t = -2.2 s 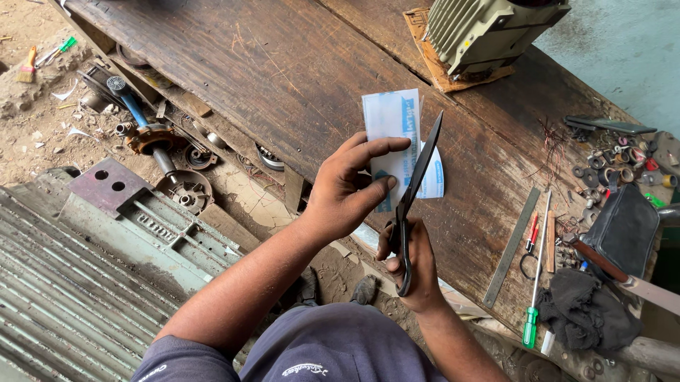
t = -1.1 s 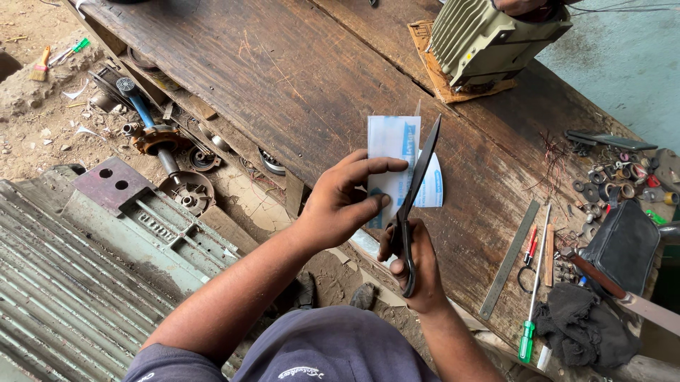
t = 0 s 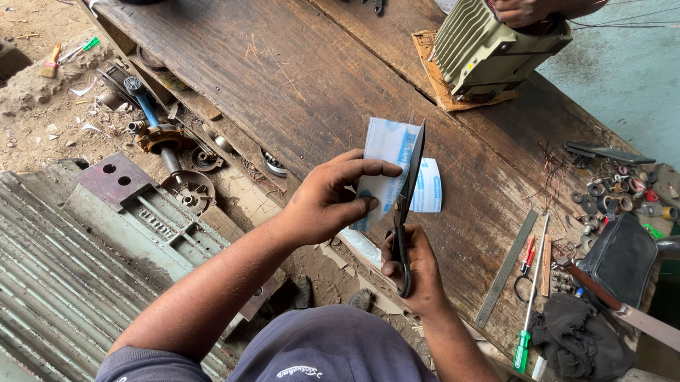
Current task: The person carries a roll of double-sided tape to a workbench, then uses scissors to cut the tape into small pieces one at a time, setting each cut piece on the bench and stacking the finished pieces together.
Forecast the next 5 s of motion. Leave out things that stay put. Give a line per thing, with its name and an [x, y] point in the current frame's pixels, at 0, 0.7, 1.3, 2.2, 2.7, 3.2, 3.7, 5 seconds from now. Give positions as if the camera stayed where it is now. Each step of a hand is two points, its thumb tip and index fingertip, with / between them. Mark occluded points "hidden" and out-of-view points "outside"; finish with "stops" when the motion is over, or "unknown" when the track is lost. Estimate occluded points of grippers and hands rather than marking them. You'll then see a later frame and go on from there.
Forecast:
large black-handled scissors: [402, 209] [402, 210] [402, 212] [398, 212] [396, 220] [392, 229] [381, 238] [372, 244]
curved white-and-blue tape piece with oval logo: [385, 178] [384, 186] [376, 201] [363, 209] [353, 220] [339, 231] [322, 241] [313, 249]
curved white-and-blue tape piece: [387, 172] [386, 181] [378, 195] [366, 205] [356, 215] [341, 228] [324, 237] [315, 246]
left hand: [370, 206]/[397, 172] [362, 218]/[395, 186] [354, 229]/[390, 204] [340, 237]/[380, 211] [327, 244]/[371, 228] [319, 251]/[365, 237] [300, 261]/[351, 248] [291, 268]/[342, 256]
right hand: [381, 264]/[391, 239] [387, 263]/[390, 239] [394, 270]/[392, 241] [390, 272]/[389, 246] [409, 291]/[391, 255] [415, 297]/[390, 263] [413, 306]/[386, 271] [400, 312]/[376, 278]

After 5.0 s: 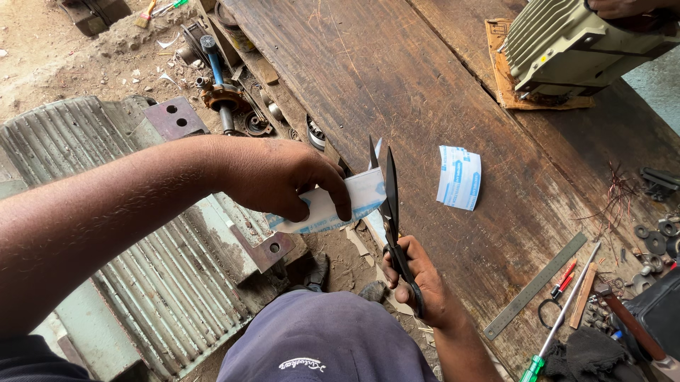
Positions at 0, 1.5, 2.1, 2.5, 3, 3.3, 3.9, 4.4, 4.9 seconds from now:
large black-handled scissors: [390, 223] [399, 220] [456, 154] [507, 167] [531, 187] [551, 200] [555, 186] [561, 191] [562, 199]
curved white-and-blue tape piece with oval logo: [327, 206] [322, 198] [375, 203] [417, 195] [434, 202] [445, 209] [432, 211] [432, 213] [426, 214]
curved white-and-blue tape piece: [329, 203] [325, 194] [378, 200] [420, 191] [437, 199] [447, 205] [433, 208] [432, 211] [426, 212]
left hand: [302, 218]/[354, 219] [303, 211]/[350, 210] [356, 217]/[395, 197] [374, 197]/[378, 192] [383, 210]/[389, 196] [391, 209]/[394, 196] [378, 198]/[386, 191] [379, 200]/[385, 194] [372, 201]/[380, 194]
right hand: [402, 293]/[388, 258] [391, 277]/[395, 256] [404, 203]/[422, 188] [442, 203]/[466, 192] [460, 214]/[484, 208] [472, 224]/[498, 214] [485, 224]/[507, 213] [487, 225]/[509, 217] [481, 227]/[507, 222]

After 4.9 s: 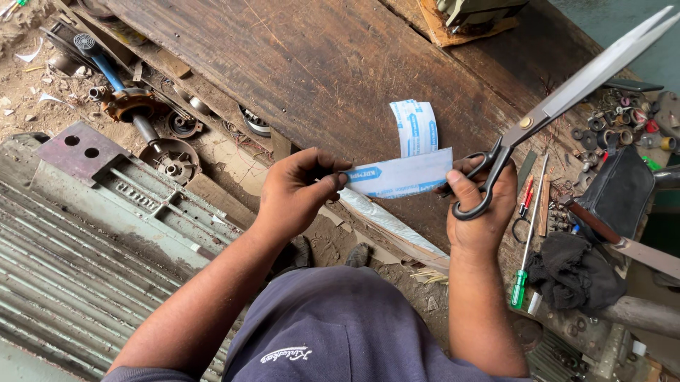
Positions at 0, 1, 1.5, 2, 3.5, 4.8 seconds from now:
large black-handled scissors: [523, 126] [486, 117] [463, 122] [463, 141] [500, 161] [439, 108]
curved white-and-blue tape piece with oval logo: [398, 176] [384, 187] [404, 179] [424, 185] [333, 169] [334, 162]
curved white-and-blue tape piece: [398, 174] [385, 184] [414, 177] [445, 183] [516, 173] [512, 187]
left hand: [342, 178]/[347, 169] [356, 193]/[360, 169] [402, 187]/[395, 186] [414, 190]/[408, 191] [331, 175]/[330, 169] [331, 169]/[318, 127]
right hand: [454, 174]/[477, 162] [429, 178]/[450, 163] [436, 172]/[449, 160] [443, 189]/[452, 174] [478, 186]/[508, 184] [418, 130]/[442, 119]

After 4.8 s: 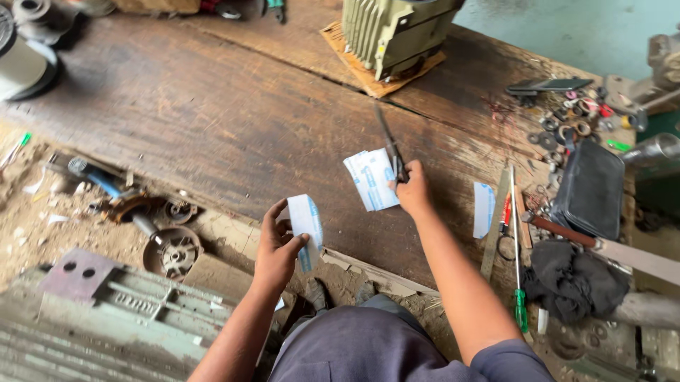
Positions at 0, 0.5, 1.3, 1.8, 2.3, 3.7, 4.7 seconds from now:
large black-handled scissors: [394, 152] [396, 164] [393, 176] [413, 168] [438, 171] [423, 179] [421, 177]
curved white-and-blue tape piece with oval logo: [306, 229] [348, 227] [376, 223] [399, 225] [417, 230] [405, 220] [402, 219]
rectangular white-and-blue tape piece: [375, 180] [376, 205] [393, 217] [410, 222] [430, 227] [414, 219] [411, 218]
left hand: [305, 237]/[284, 201] [343, 230]/[339, 223] [373, 218]/[362, 203] [384, 207]/[378, 193] [402, 215]/[395, 202] [381, 202]/[375, 192] [380, 203]/[371, 191]
right hand: [381, 175]/[400, 160] [383, 210]/[394, 193] [391, 228]/[397, 208] [406, 223]/[415, 205] [424, 231]/[437, 209] [423, 243]/[422, 215] [421, 242]/[422, 214]

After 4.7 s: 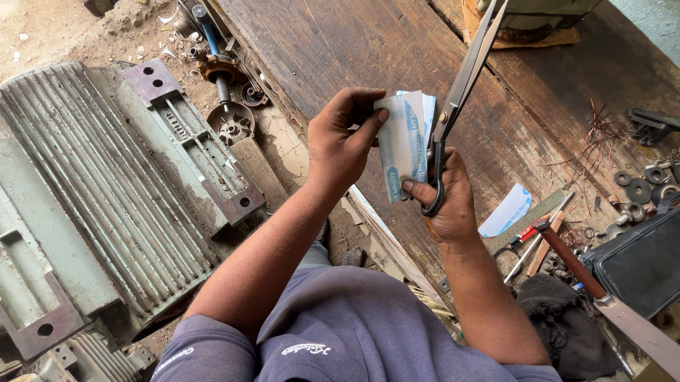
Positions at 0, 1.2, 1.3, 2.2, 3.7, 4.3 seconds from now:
large black-handled scissors: [446, 119] [438, 112] [433, 112] [379, 98] [330, 149] [329, 146]
curved white-and-blue tape piece with oval logo: [401, 147] [392, 145] [387, 145] [333, 130] [274, 51] [275, 50]
rectangular white-and-blue tape piece: [404, 141] [396, 136] [389, 139] [335, 121] [281, 37] [281, 36]
left hand: [385, 113]/[382, 96] [373, 115]/[367, 90] [373, 126]/[375, 111] [329, 135]/[337, 141] [297, 59]/[311, 78] [296, 58]/[310, 78]
right hand: [408, 185]/[427, 159] [399, 176]/[420, 151] [396, 176]/[417, 149] [345, 164]/[364, 140] [304, 222]/[320, 188] [303, 220]/[319, 183]

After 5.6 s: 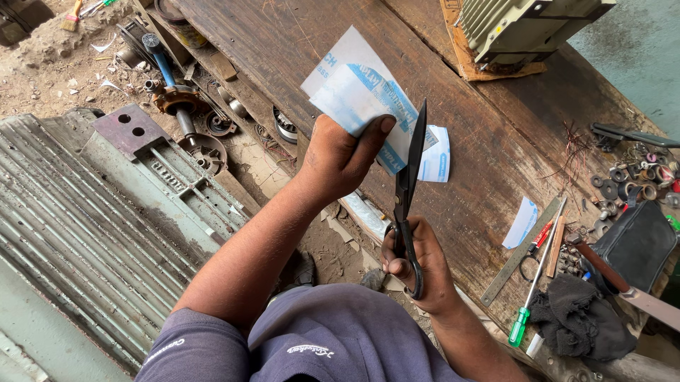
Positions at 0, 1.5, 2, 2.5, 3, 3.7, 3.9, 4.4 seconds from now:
large black-handled scissors: [403, 193] [403, 192] [414, 193] stops
curved white-and-blue tape piece with oval logo: [361, 112] [367, 109] [387, 133] [388, 132] [389, 138] [396, 147] [394, 148] [396, 160]
rectangular white-and-blue tape piece: [364, 98] [370, 97] [387, 121] [389, 121] [389, 126] [398, 138] [397, 140] [400, 153]
left hand: [389, 121]/[384, 134] [391, 118]/[388, 127] [403, 149]/[401, 154] [405, 150]/[402, 152] [406, 155]/[403, 163] [407, 164]/[397, 177] [406, 167]/[398, 182] [403, 174]/[397, 188]
right hand: [391, 265]/[393, 237] [386, 254]/[398, 232] [410, 256]/[406, 225] [403, 251]/[405, 229] [398, 251]/[405, 229] [403, 250]/[408, 224] [402, 252]/[408, 222] [407, 251]/[407, 214]

